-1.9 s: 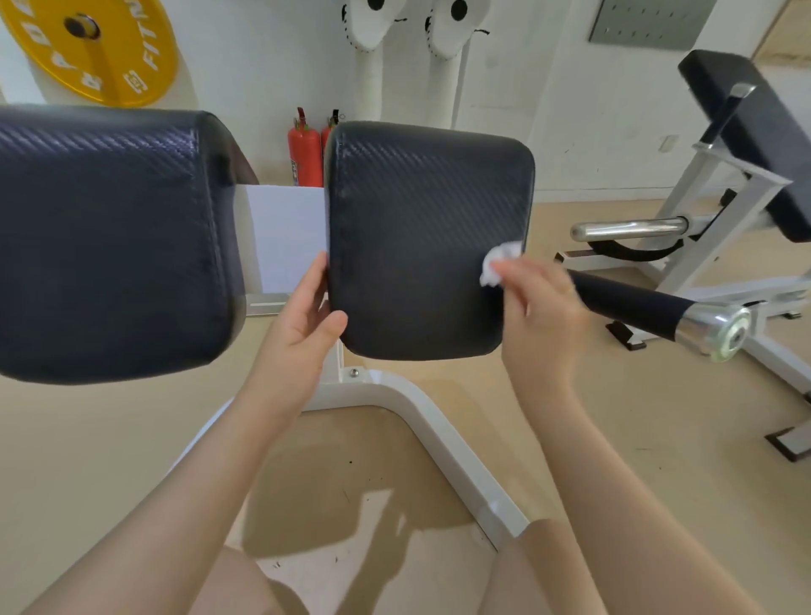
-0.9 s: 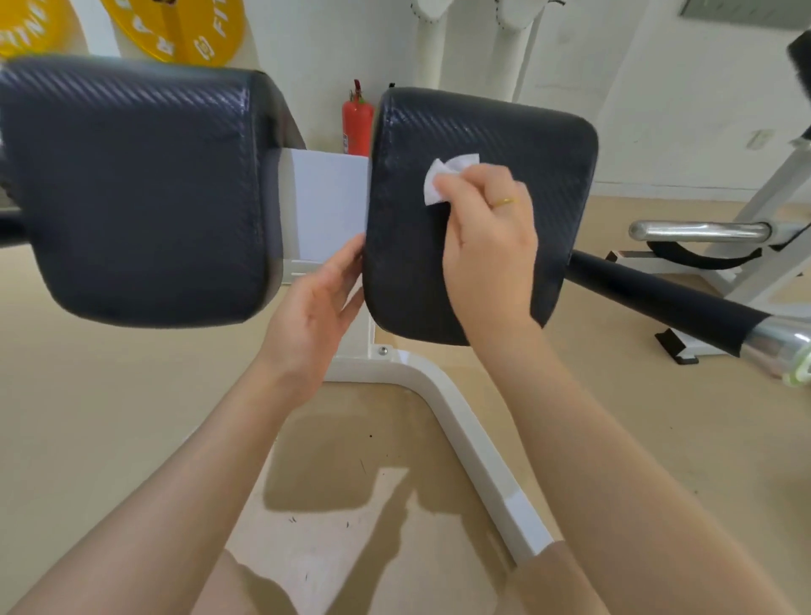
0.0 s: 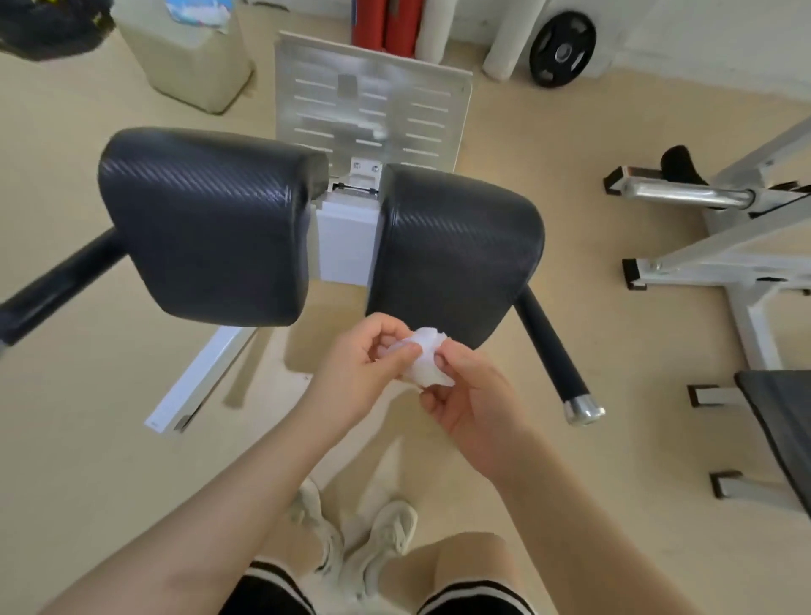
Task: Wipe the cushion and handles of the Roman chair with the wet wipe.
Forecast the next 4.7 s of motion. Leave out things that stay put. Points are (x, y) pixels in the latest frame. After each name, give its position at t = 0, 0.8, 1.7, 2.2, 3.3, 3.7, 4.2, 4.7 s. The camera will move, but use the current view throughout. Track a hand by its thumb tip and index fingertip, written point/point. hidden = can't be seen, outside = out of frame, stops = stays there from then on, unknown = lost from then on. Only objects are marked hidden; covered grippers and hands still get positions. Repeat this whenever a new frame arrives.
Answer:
white wet wipe: (424, 355) (580, 299) (531, 219) (527, 194) (381, 193) (384, 178) (404, 161) (438, 170)
left hand: (415, 343)/(416, 342) (549, 279)/(552, 281) (450, 160)/(421, 146) (448, 168)/(448, 147) (340, 100)/(356, 100) (366, 142)/(379, 126) (393, 171)/(404, 162) (392, 170)/(401, 166)
right hand: (435, 345)/(402, 346) (599, 279)/(600, 289) (528, 218)/(536, 221) (529, 202)/(524, 198) (381, 163)/(373, 188) (381, 159)/(379, 173) (412, 158)/(422, 162) (448, 170)/(457, 175)

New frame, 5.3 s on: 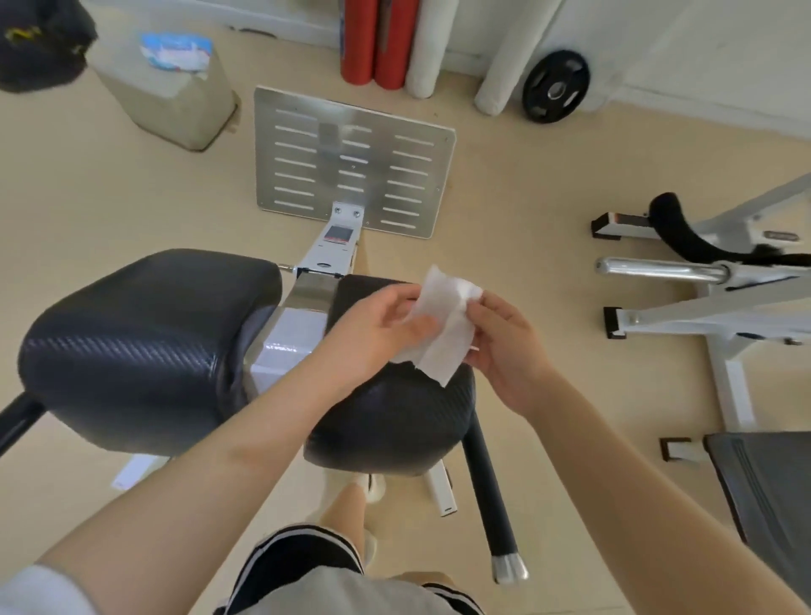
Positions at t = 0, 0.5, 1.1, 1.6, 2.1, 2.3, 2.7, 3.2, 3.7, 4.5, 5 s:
white wet wipe: (442, 322) (407, 546) (371, 475) (289, 454) (284, 433) (250, 515) (314, 579) (547, 539) (517, 449) (507, 540) (452, 420)
left hand: (438, 315)/(437, 290) (365, 514)/(375, 497) (292, 468)/(312, 422) (248, 445)/(269, 406) (217, 467)/(244, 444) (202, 483)/(226, 471) (312, 574)/(320, 557) (536, 564)/(543, 533) (486, 488)/(472, 450) (476, 475)/(485, 461) (439, 472)/(464, 468)
right hand: (465, 305)/(449, 304) (429, 551)/(425, 536) (376, 476)/(376, 466) (295, 460)/(276, 468) (306, 474)/(305, 460) (277, 513)/(264, 498) (330, 558)/(322, 546) (532, 534)/(532, 536) (525, 437)/(520, 445) (529, 532)/(503, 529) (470, 419)/(453, 416)

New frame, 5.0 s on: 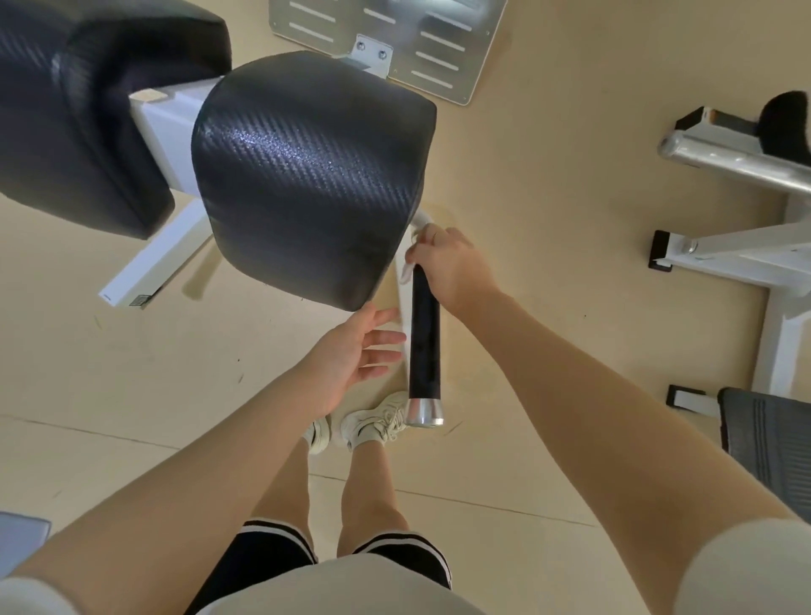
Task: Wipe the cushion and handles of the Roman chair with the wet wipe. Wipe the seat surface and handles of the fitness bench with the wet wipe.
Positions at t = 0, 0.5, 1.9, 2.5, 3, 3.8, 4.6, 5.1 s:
white wet wipe: (408, 260) (427, 396) outside outside outside outside outside outside
left hand: (371, 303)/(404, 309) (391, 311)/(425, 323) (808, 591)/outside outside outside outside outside outside
right hand: (429, 261)/(411, 257) (452, 366)/(425, 367) outside outside outside outside outside outside

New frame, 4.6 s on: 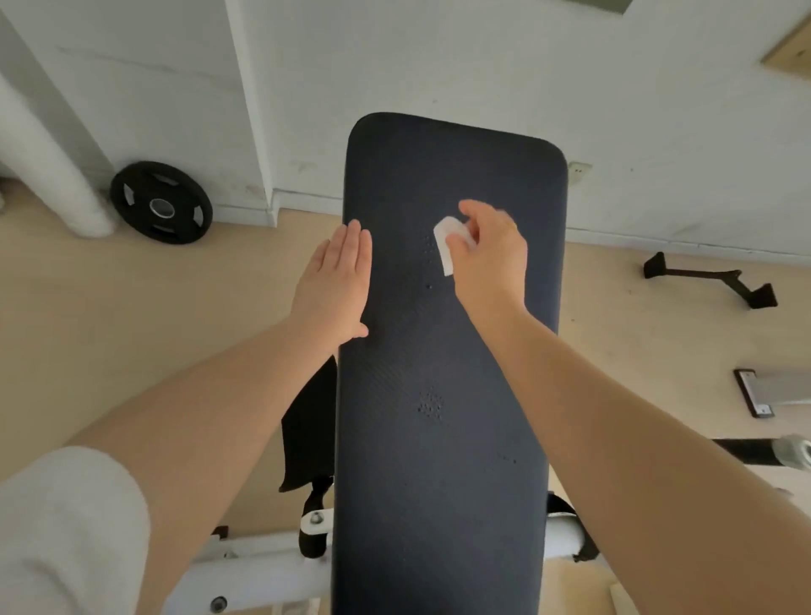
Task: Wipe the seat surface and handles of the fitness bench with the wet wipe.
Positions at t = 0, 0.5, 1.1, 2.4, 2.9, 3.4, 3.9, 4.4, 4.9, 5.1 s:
white wet wipe: (450, 240) (381, 103) (380, 149) (447, 123) (455, 208) (458, 235) (475, 176) (498, 128) (524, 161) (512, 147)
left hand: (368, 328)/(365, 223) (370, 321)/(359, 204) (370, 321)/(363, 210) (433, 312)/(375, 237) (459, 292)/(375, 234) (461, 287)/(376, 233) (461, 285)/(394, 217) stops
right hand: (464, 222)/(462, 199) (394, 107)/(381, 104) (409, 164)/(393, 159) (475, 127)/(451, 121) (477, 215)/(456, 214) (476, 244)/(465, 244) (491, 185)/(481, 184) (518, 135)/(502, 128) (533, 164)/(517, 174) (530, 158)/(513, 160)

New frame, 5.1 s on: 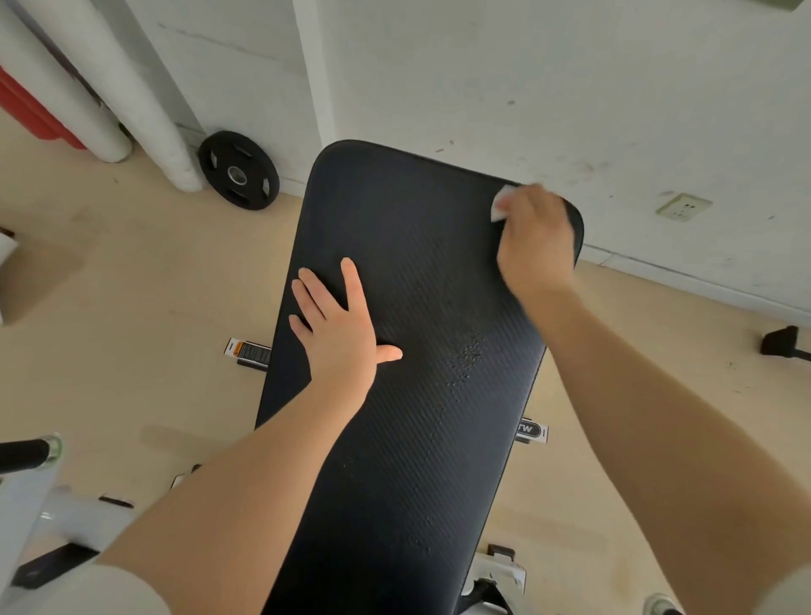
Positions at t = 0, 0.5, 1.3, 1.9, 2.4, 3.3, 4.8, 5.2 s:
white wet wipe: (501, 203) (524, 195) (530, 238) (543, 238) (533, 325) (452, 394) (395, 343) (360, 386)
left hand: (405, 345)/(342, 256) (411, 345)/(352, 259) (428, 366)/(359, 277) (421, 362)/(356, 275) (422, 365)/(359, 277) (379, 399)/(341, 300) (341, 426)/(298, 332) (341, 421)/(297, 328)
right hand: (518, 221)/(502, 217) (548, 206)/(527, 198) (548, 256)/(532, 252) (554, 254)/(541, 259) (545, 335)/(529, 337) (468, 423)/(451, 406) (396, 349)/(396, 353) (373, 410)/(362, 395)

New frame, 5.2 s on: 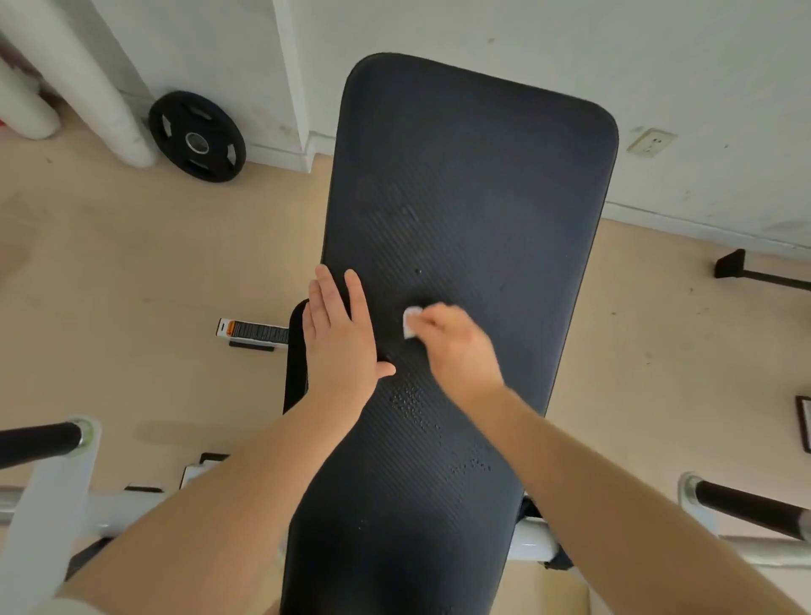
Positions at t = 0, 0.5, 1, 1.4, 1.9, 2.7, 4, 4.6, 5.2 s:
white wet wipe: (412, 321) (398, 247) (398, 175) (376, 240) (307, 338) (349, 264) (398, 276) (416, 307) (408, 410)
left hand: (399, 356)/(345, 266) (339, 299)/(332, 236) (341, 296)/(330, 233) (319, 277)/(320, 241) (288, 283)/(311, 270) (300, 369)/(299, 314) (343, 402)/(320, 330) (377, 410)/(343, 328) (378, 407)/(351, 321)
right hand: (428, 342)/(417, 328) (408, 246)/(405, 261) (403, 174)/(406, 178) (389, 241)/(376, 241) (344, 359)/(314, 342) (345, 265)/(351, 285) (411, 287)/(400, 283) (413, 304)/(417, 324) (435, 423)/(416, 415)

